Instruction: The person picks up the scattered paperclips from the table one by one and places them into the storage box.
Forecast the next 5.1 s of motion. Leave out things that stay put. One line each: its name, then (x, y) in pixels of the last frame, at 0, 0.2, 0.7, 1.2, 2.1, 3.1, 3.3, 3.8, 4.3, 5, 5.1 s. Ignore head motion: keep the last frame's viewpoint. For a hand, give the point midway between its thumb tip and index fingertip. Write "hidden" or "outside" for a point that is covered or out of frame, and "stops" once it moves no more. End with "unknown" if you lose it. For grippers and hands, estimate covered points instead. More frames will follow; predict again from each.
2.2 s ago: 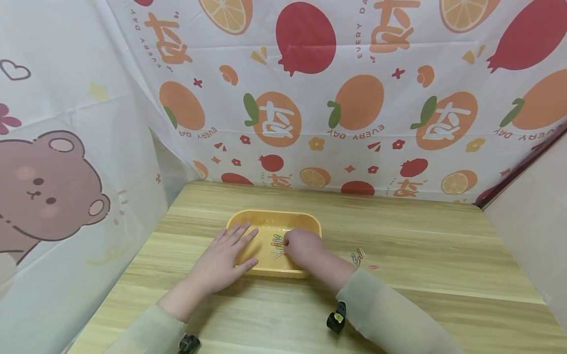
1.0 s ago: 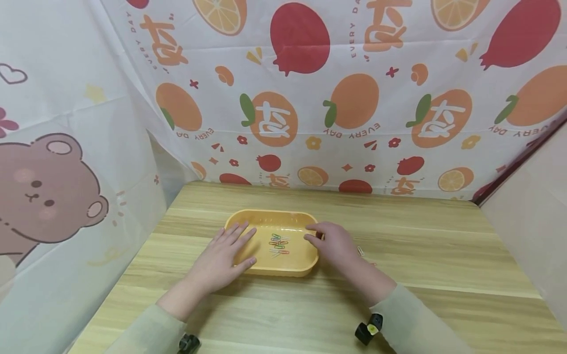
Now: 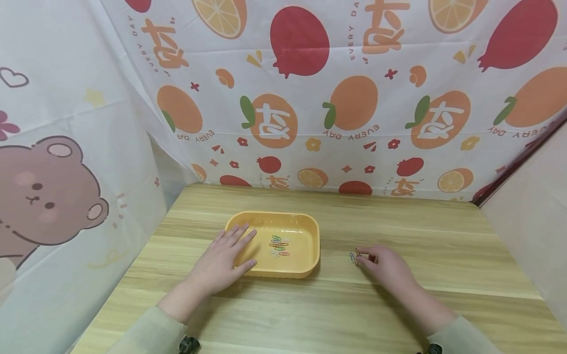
pink paperclip: hidden hidden hidden (372, 265) (370, 264) (369, 261) (369, 262) (369, 262) (369, 261) (363, 252) (361, 250)
right hand: (342, 256) (350, 259) (354, 264) (356, 268) (356, 267) (358, 267) (357, 266) (357, 265) (357, 263) (350, 253) (349, 251)

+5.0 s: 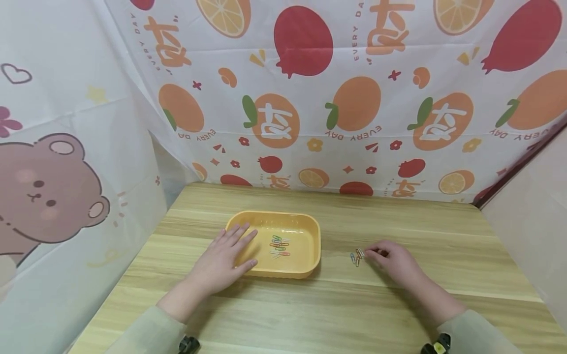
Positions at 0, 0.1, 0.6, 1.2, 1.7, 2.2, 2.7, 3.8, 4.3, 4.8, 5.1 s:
pink paperclip: (364, 253) (362, 251) (347, 242) (326, 231) (298, 226) (282, 230) (270, 243) (269, 257) stops
right hand: (351, 254) (350, 252) (334, 242) (311, 231) (283, 228) (267, 231) (254, 245) (251, 259) (251, 252) (256, 244) (267, 238)

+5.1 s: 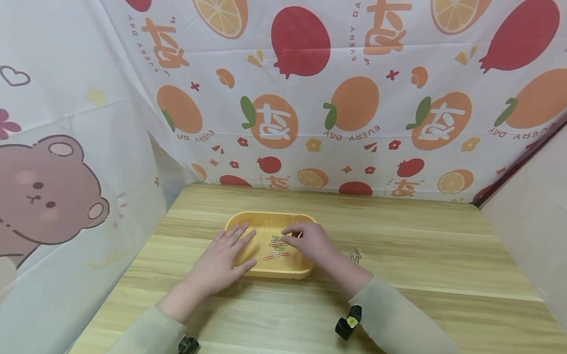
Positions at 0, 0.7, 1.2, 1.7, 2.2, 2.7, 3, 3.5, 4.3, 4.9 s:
right hand: (266, 239) (302, 234) (331, 243) (345, 251) (348, 254) (347, 255) (349, 255) (349, 256) (356, 257) (355, 259)

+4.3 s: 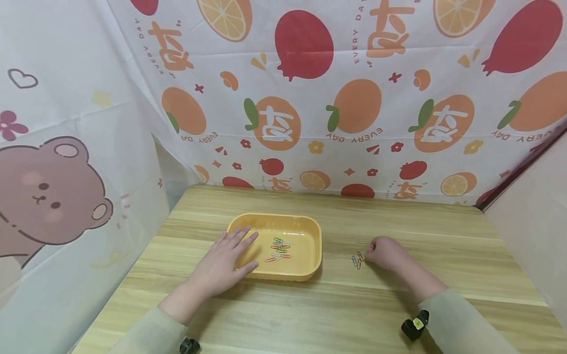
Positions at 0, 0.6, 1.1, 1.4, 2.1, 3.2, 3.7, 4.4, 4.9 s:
white paperclip: (366, 255) (366, 255) (367, 255) (366, 255) (366, 254) (363, 247) (357, 240) (328, 227) (295, 226)
right hand: (358, 259) (357, 261) (355, 258) (354, 258) (355, 257) (352, 250) (343, 242) (314, 229) (281, 228)

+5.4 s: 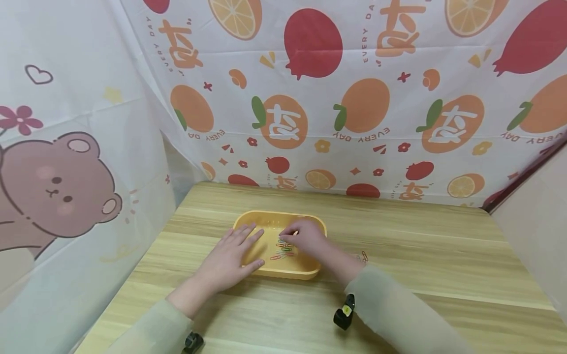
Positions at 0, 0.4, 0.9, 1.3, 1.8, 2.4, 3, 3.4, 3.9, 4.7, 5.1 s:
white paperclip: (280, 235) (274, 247) stops
right hand: (264, 240) (259, 251) (258, 254) (258, 254) (256, 247) (264, 229) (303, 228) (336, 242) (353, 255) stops

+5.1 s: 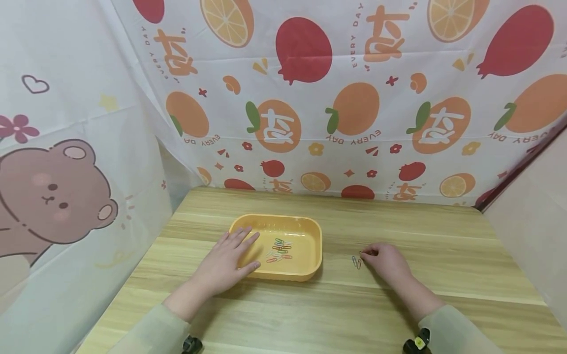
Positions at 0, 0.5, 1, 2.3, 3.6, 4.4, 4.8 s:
red paperclip: (361, 255) (361, 254) (361, 255) (361, 255) (364, 253) (362, 244) (348, 233)
right hand: (347, 257) (348, 257) (349, 260) (350, 261) (350, 258) (347, 247) (335, 236)

